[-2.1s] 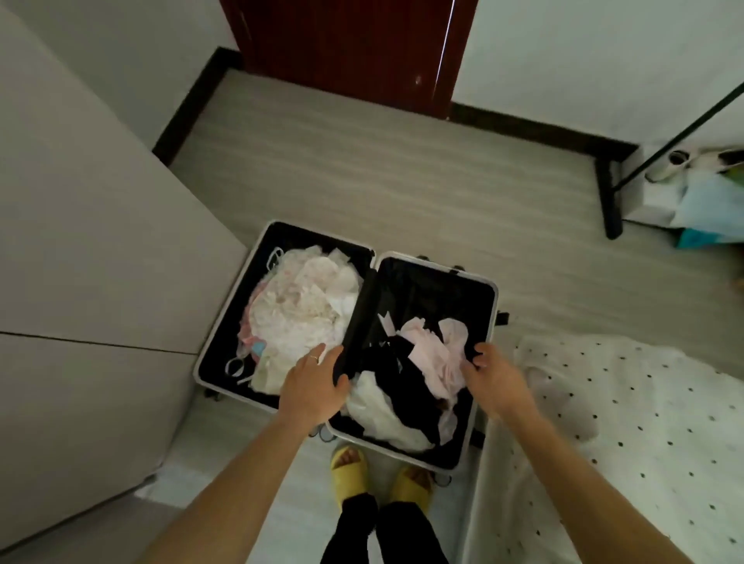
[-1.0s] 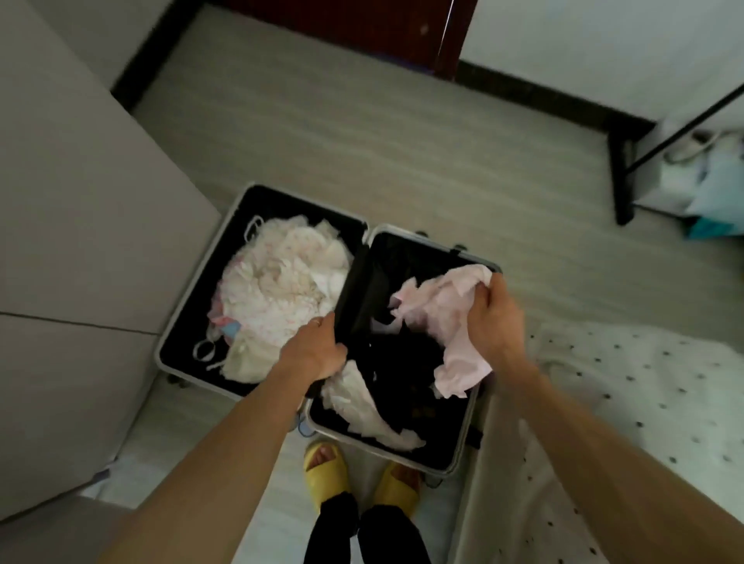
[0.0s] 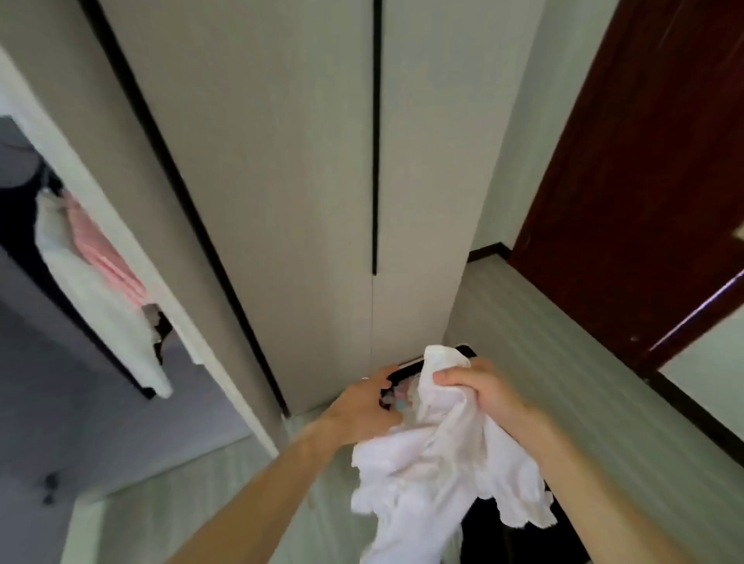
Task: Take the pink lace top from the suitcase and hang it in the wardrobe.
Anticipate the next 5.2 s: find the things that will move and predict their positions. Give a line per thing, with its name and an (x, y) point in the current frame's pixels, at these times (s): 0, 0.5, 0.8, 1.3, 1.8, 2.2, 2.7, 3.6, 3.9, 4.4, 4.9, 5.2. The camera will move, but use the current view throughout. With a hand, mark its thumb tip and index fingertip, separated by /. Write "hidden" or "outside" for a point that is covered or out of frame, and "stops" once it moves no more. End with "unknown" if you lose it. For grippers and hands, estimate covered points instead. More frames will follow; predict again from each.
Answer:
pink lace top: (439, 465) (157, 546) outside outside outside outside outside outside outside outside outside outside
left hand: (399, 416)/(408, 375) (93, 506)/(74, 508) outside outside outside outside outside outside outside outside outside outside
right hand: (431, 383)/(435, 395) (103, 469)/(127, 458) outside outside outside outside (13, 338)/outside outside outside outside outside outside

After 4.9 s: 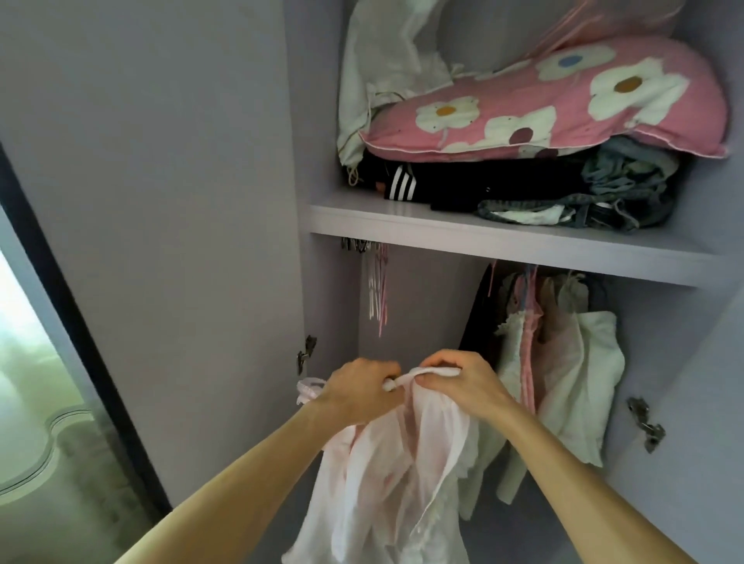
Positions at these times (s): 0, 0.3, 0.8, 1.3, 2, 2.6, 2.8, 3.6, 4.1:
pink lace top: (389, 465) (354, 447) (329, 357) (316, 371) (313, 386) (307, 395) (307, 387) (452, 490) (460, 562)
pink hanger: hidden hidden hidden (383, 276) (386, 282) (401, 273) (424, 273) (453, 355) (570, 454)
left hand: (401, 385)/(392, 392) (359, 357)/(360, 346) (310, 311)/(314, 284) (306, 301)/(310, 271) (305, 312)/(305, 285) (295, 327)/(295, 316) (301, 321)/(303, 320) (447, 398)/(449, 420) (501, 466)/(514, 475)
right hand: (417, 378)/(416, 371) (388, 361)/(389, 357) (396, 306)/(397, 302) (376, 322)/(384, 315) (387, 329)/(394, 325) (417, 282)/(414, 303) (439, 282)/(432, 307) (549, 410)/(580, 457) (590, 435)/(583, 459)

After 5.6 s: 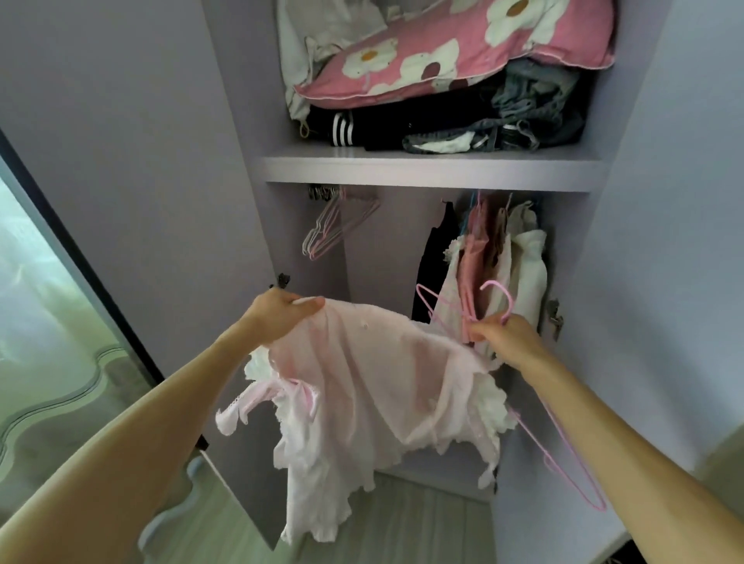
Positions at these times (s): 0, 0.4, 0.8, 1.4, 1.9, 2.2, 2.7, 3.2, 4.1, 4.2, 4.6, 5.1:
pink lace top: (360, 390) (317, 381) (334, 374) (347, 355) (299, 333) (296, 347) (362, 332) (368, 364) (364, 382) (366, 381) (366, 378) (377, 363)
pink hanger: (494, 372) (440, 348) (406, 343) (366, 317) (304, 276) (299, 277) (362, 270) (360, 292) (353, 314) (361, 315) (371, 317) (374, 301)
left hand: (321, 299)/(308, 322) (325, 285)/(317, 302) (384, 309)/(384, 303) (354, 260)/(371, 254) (255, 250)/(275, 227) (247, 260)/(267, 232) (317, 245)/(317, 233) (341, 258)/(347, 259) (347, 272)/(355, 278) (356, 273)/(365, 280) (372, 274)/(373, 284) (361, 268)/(362, 284)
right hand: (467, 327)/(472, 335) (435, 313)/(439, 333) (398, 303)/(392, 318) (419, 341)/(423, 349) (434, 274)/(434, 280) (423, 268)/(424, 275) (407, 257)/(417, 265) (395, 265)/(418, 290) (385, 276)/(402, 303) (386, 274)/(395, 299) (419, 292)/(422, 321) (428, 301)/(435, 315)

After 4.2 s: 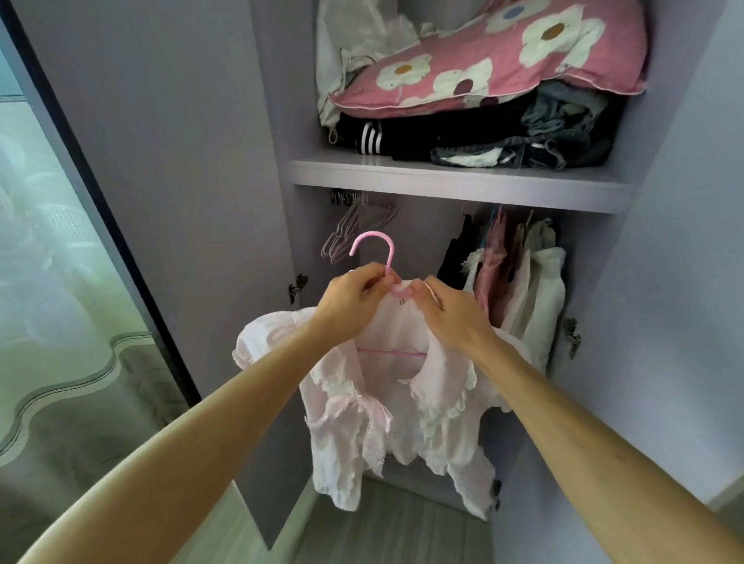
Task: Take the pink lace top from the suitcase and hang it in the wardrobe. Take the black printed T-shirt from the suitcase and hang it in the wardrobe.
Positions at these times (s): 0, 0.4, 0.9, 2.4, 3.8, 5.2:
pink lace top: (389, 384) (387, 381) (398, 371) (424, 282) (447, 282) (447, 282)
pink hanger: (387, 319) (399, 320) (399, 304) (433, 228) (462, 215) (462, 215)
left hand: (387, 277)/(394, 284) (402, 279)/(402, 290) (388, 273)/(387, 288) (372, 204)/(368, 177) (390, 247)/(400, 221) outside
right hand: (416, 280)/(421, 305) (446, 300)/(447, 328) (452, 309)/(458, 323) (435, 238)/(439, 238) (449, 245)/(456, 237) outside

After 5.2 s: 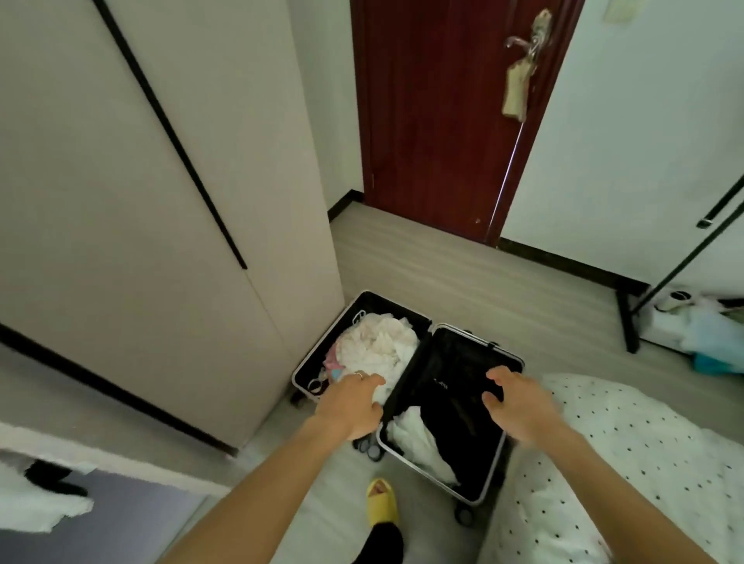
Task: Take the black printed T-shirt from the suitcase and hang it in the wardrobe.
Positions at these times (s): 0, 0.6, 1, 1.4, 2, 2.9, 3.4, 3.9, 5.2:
black printed T-shirt: (448, 424) (448, 424) (448, 424) (447, 416) (458, 326) outside outside outside outside
left hand: (379, 399)/(383, 375) (415, 346)/(413, 327) (409, 388)/(402, 375) (405, 409)/(398, 390) (410, 310)/(401, 294) outside outside outside unknown
right hand: (483, 389)/(488, 371) (485, 352)/(492, 343) (462, 398)/(474, 391) (468, 400)/(468, 399) (473, 266)/(469, 267) outside outside outside outside

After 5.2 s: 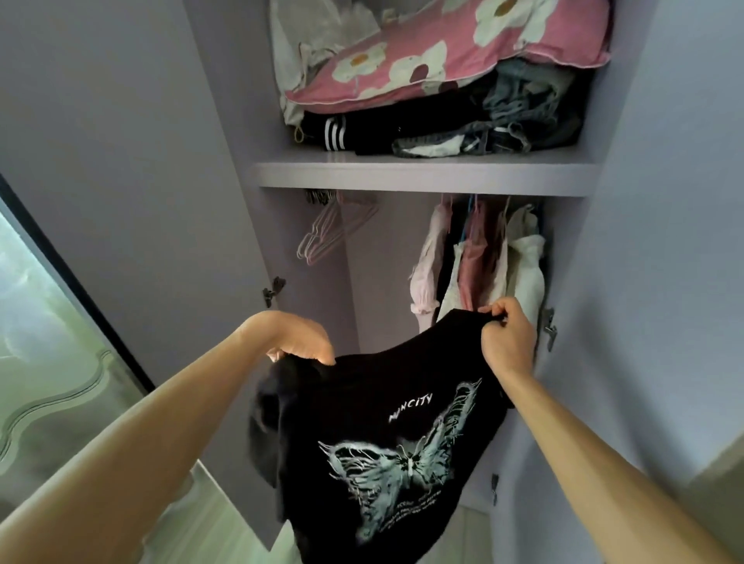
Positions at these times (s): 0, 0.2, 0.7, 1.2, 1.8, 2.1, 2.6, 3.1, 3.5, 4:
black printed T-shirt: (384, 436) (402, 430) (414, 396) (350, 378) (316, 385) (296, 350) (249, 308) (248, 316) (249, 312) (240, 303)
salmon pink wire hanger: hidden hidden hidden hidden hidden hidden (315, 224) (321, 230) (330, 214) (357, 243)
left hand: (322, 370)/(315, 373) (306, 362)/(303, 369) (373, 283)/(381, 285) (333, 268)/(340, 272) (220, 354)/(227, 362) (231, 297)/(233, 312) (239, 229)/(238, 204) (246, 252)/(245, 213) (245, 253)/(244, 213) (241, 238)/(242, 246)
right hand: (501, 335)/(487, 317) (508, 340)/(494, 320) (473, 371)/(463, 362) (387, 365)/(395, 369) (381, 290)/(361, 289) (365, 267)/(347, 270) (323, 247)/(325, 253) (314, 251)/(307, 256) (335, 227)/(341, 234) (369, 254)/(372, 273)

